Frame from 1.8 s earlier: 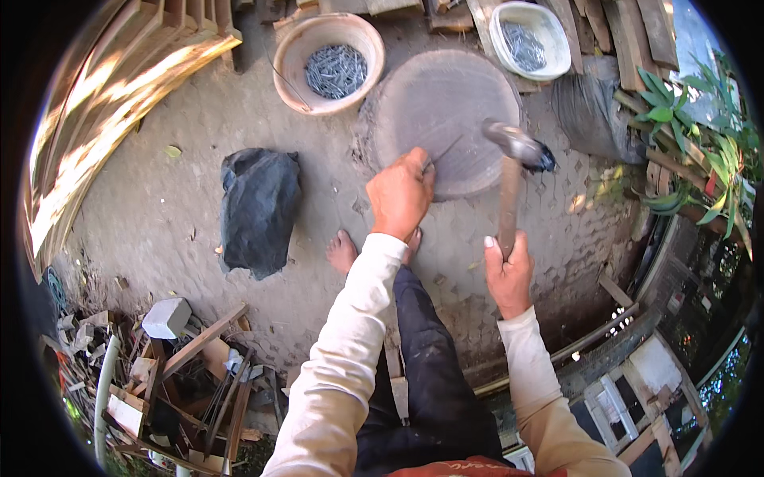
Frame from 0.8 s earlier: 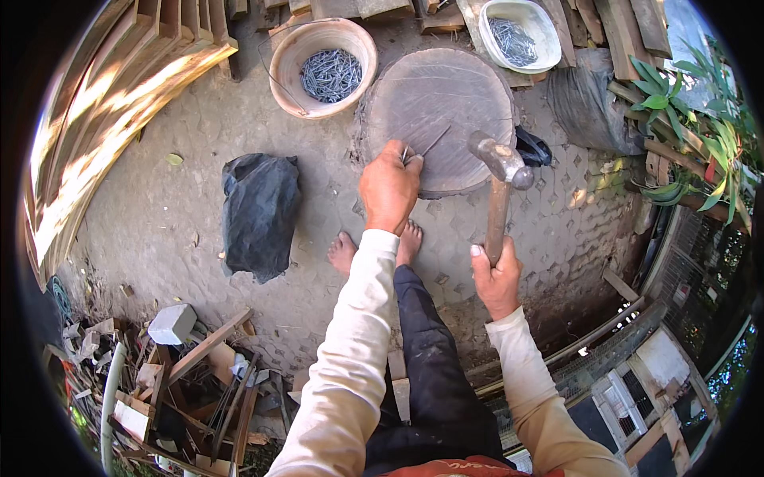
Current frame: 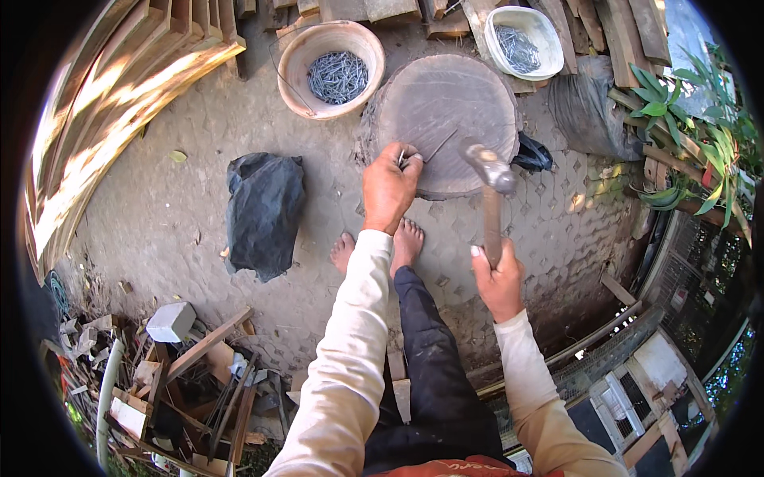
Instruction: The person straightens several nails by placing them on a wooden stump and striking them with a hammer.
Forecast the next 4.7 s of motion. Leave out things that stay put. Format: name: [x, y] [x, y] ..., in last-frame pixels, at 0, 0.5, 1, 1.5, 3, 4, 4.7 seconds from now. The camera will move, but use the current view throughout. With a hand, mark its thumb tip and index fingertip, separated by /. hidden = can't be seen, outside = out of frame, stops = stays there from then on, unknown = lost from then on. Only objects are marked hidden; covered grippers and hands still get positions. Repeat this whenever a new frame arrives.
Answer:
wooden-handled hammer: [492, 206] [510, 188] [488, 195] [487, 196] [482, 150] [482, 150] [490, 181]
bunch of rusty nails: [402, 157] [407, 157] [426, 167] hidden [391, 243] [417, 248] [419, 163]
long rusty nail: [441, 145] [452, 155] [452, 153] [451, 155] hidden hidden hidden
long rusty nail: hidden hidden hidden hidden hidden [446, 226] [442, 147]
left hand: [420, 158]/[412, 154] [422, 160]/[413, 156] [435, 174]/[425, 167] [440, 175]/[424, 160] [342, 230]/[392, 206] [435, 241]/[428, 230] [423, 163]/[419, 158]
right hand: [472, 248]/[484, 242] [484, 236]/[486, 244] [473, 250]/[480, 246] [477, 248]/[487, 241] [422, 251]/[421, 237] [450, 228]/[448, 220] [482, 247]/[480, 242]

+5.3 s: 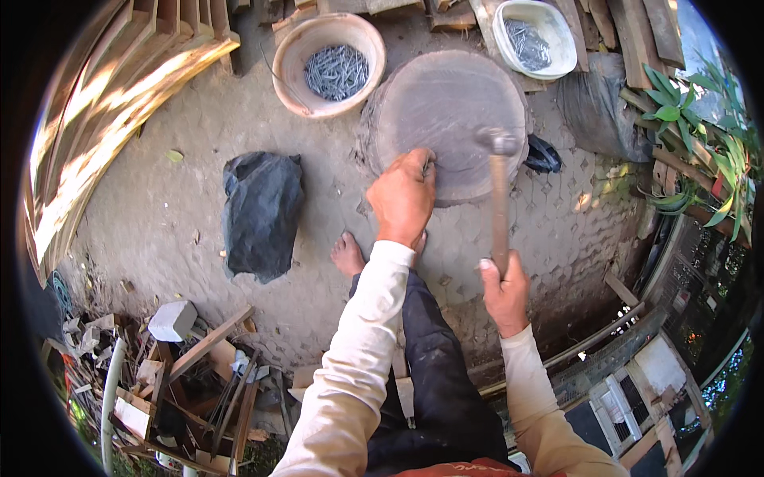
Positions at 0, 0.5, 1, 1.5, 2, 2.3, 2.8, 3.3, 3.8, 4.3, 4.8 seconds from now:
wooden-handled hammer: [499, 194] [479, 201] [478, 191] [530, 210] [505, 190] [481, 187] [476, 185] [492, 204] [476, 181] [491, 184] [476, 180]
bunch of rusty nails: [426, 167] [418, 156] [419, 161] [417, 156] [410, 150] [407, 148] [410, 148] [408, 149] [402, 143] stops
long rusty nail: [451, 168] [446, 140] [442, 145] [444, 139] [443, 138] [438, 138] [441, 138] [444, 140] [436, 126] stops
left hand: [429, 162]/[426, 156] [425, 158]/[418, 152] [425, 159]/[419, 154] [425, 158]/[418, 154] [422, 151]/[412, 150] [419, 149]/[406, 151] [420, 149]/[408, 152] [418, 148]/[405, 151] [414, 140]/[400, 147] stops
right hand: [480, 258]/[490, 256] [469, 264]/[478, 263] [473, 254]/[482, 252] [484, 251]/[493, 250] [482, 258]/[488, 259] [470, 250]/[479, 250] [476, 242]/[487, 243] [473, 251]/[485, 250] [470, 243]/[479, 245] [469, 241]/[479, 238] [472, 235]/[482, 235]

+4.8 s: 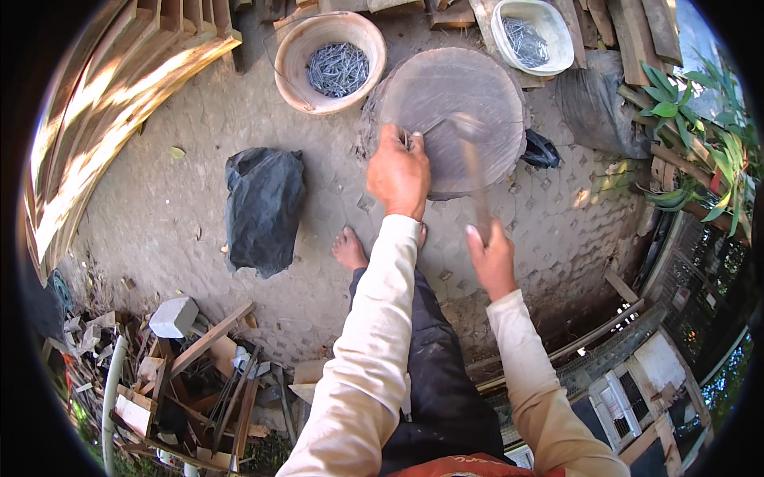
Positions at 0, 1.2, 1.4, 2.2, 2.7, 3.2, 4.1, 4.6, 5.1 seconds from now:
wooden-handled hammer: [475, 176] [474, 169] [478, 166] [481, 179] [469, 180] [500, 189] [461, 174] [489, 157] [478, 141]
bunch of rusty nails: [406, 138] [405, 145] [406, 142] [399, 144] [410, 145] [382, 151] [403, 141] [414, 145] [421, 204]
long rusty nail: [434, 126] [434, 131] [434, 127] [433, 123] [429, 134] [438, 129] [432, 129] [442, 125] [448, 199]
left hand: [416, 138]/[402, 144] [418, 142]/[404, 146] [418, 144]/[405, 145] [413, 143]/[404, 142] [422, 149]/[410, 150] [405, 148]/[398, 142] [416, 139]/[403, 143] [422, 146]/[412, 147] [437, 203]/[435, 198]
right hand: [471, 231]/[481, 231] [474, 228]/[487, 229] [480, 223]/[490, 225] [471, 244]/[478, 247] [469, 239]/[481, 237] [482, 256]/[488, 260] [465, 233]/[478, 229] [478, 217]/[489, 216] [464, 200]/[455, 177]

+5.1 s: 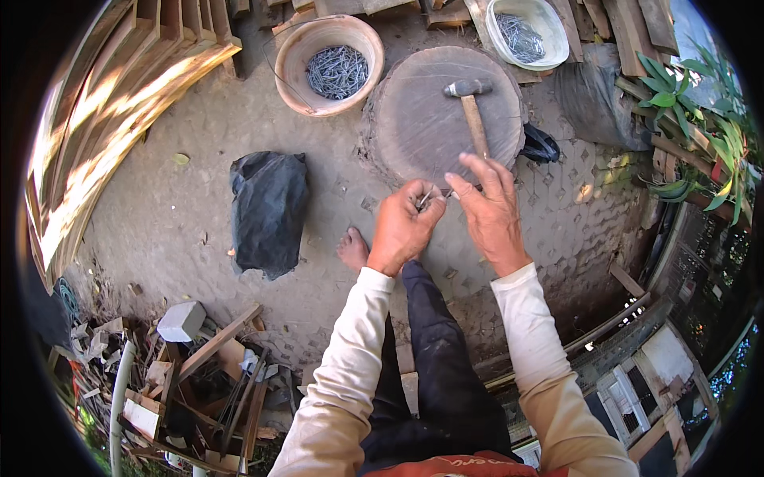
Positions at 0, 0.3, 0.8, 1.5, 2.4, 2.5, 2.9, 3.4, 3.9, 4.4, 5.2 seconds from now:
wooden-handled hammer: [477, 132] [477, 132] [477, 132] [477, 132] [475, 193] [460, 200] [447, 208] [445, 204] [451, 201] [453, 215] [464, 174]
bunch of rusty nails: [423, 200] [406, 219] [418, 214] hidden hidden hidden hidden hidden hidden hidden hidden
long rusty nail: [449, 194] [466, 196] hidden hidden hidden hidden hidden hidden hidden hidden hidden
long rusty nail: hidden hidden hidden [452, 213] [409, 166] [410, 166] [409, 174] [409, 172] [409, 166] [416, 159] [424, 162]
left hand: [438, 199]/[436, 194] [383, 194]/[417, 181] [360, 193]/[439, 174] [442, 209]/[448, 213] [397, 182]/[387, 189] [399, 184]/[390, 188] [400, 185]/[392, 188] [403, 183]/[393, 188] [400, 180]/[396, 187] [402, 174]/[394, 184] [408, 178]/[399, 189]
right hand: [464, 195]/[455, 172] [470, 212]/[472, 194] [429, 221]/[435, 207] [458, 200]/[456, 200] [463, 258]/[467, 258] [460, 261]/[467, 261] [460, 263]/[470, 261] [462, 248]/[473, 248] [464, 241]/[474, 245] [456, 254]/[467, 255] [465, 227]/[479, 226]

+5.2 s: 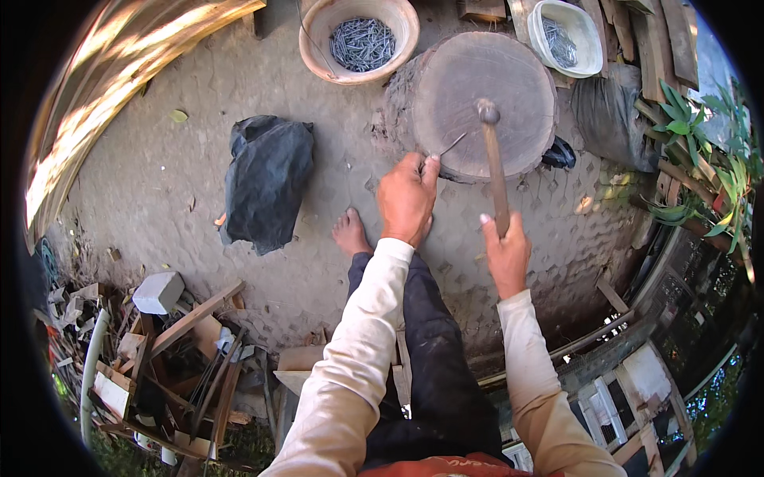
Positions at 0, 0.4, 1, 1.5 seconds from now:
wooden-handled hammer: [495, 163] [503, 130] stops
bunch of rusty nails: hidden [402, 194] [412, 197] [428, 193]
left hand: [434, 160]/[420, 170] [383, 163]/[414, 168] [343, 178]/[407, 153] [347, 178]/[431, 150]
right hand: [484, 218]/[496, 221] [496, 180]/[507, 160] [463, 169]/[464, 159] [448, 211]/[449, 192]

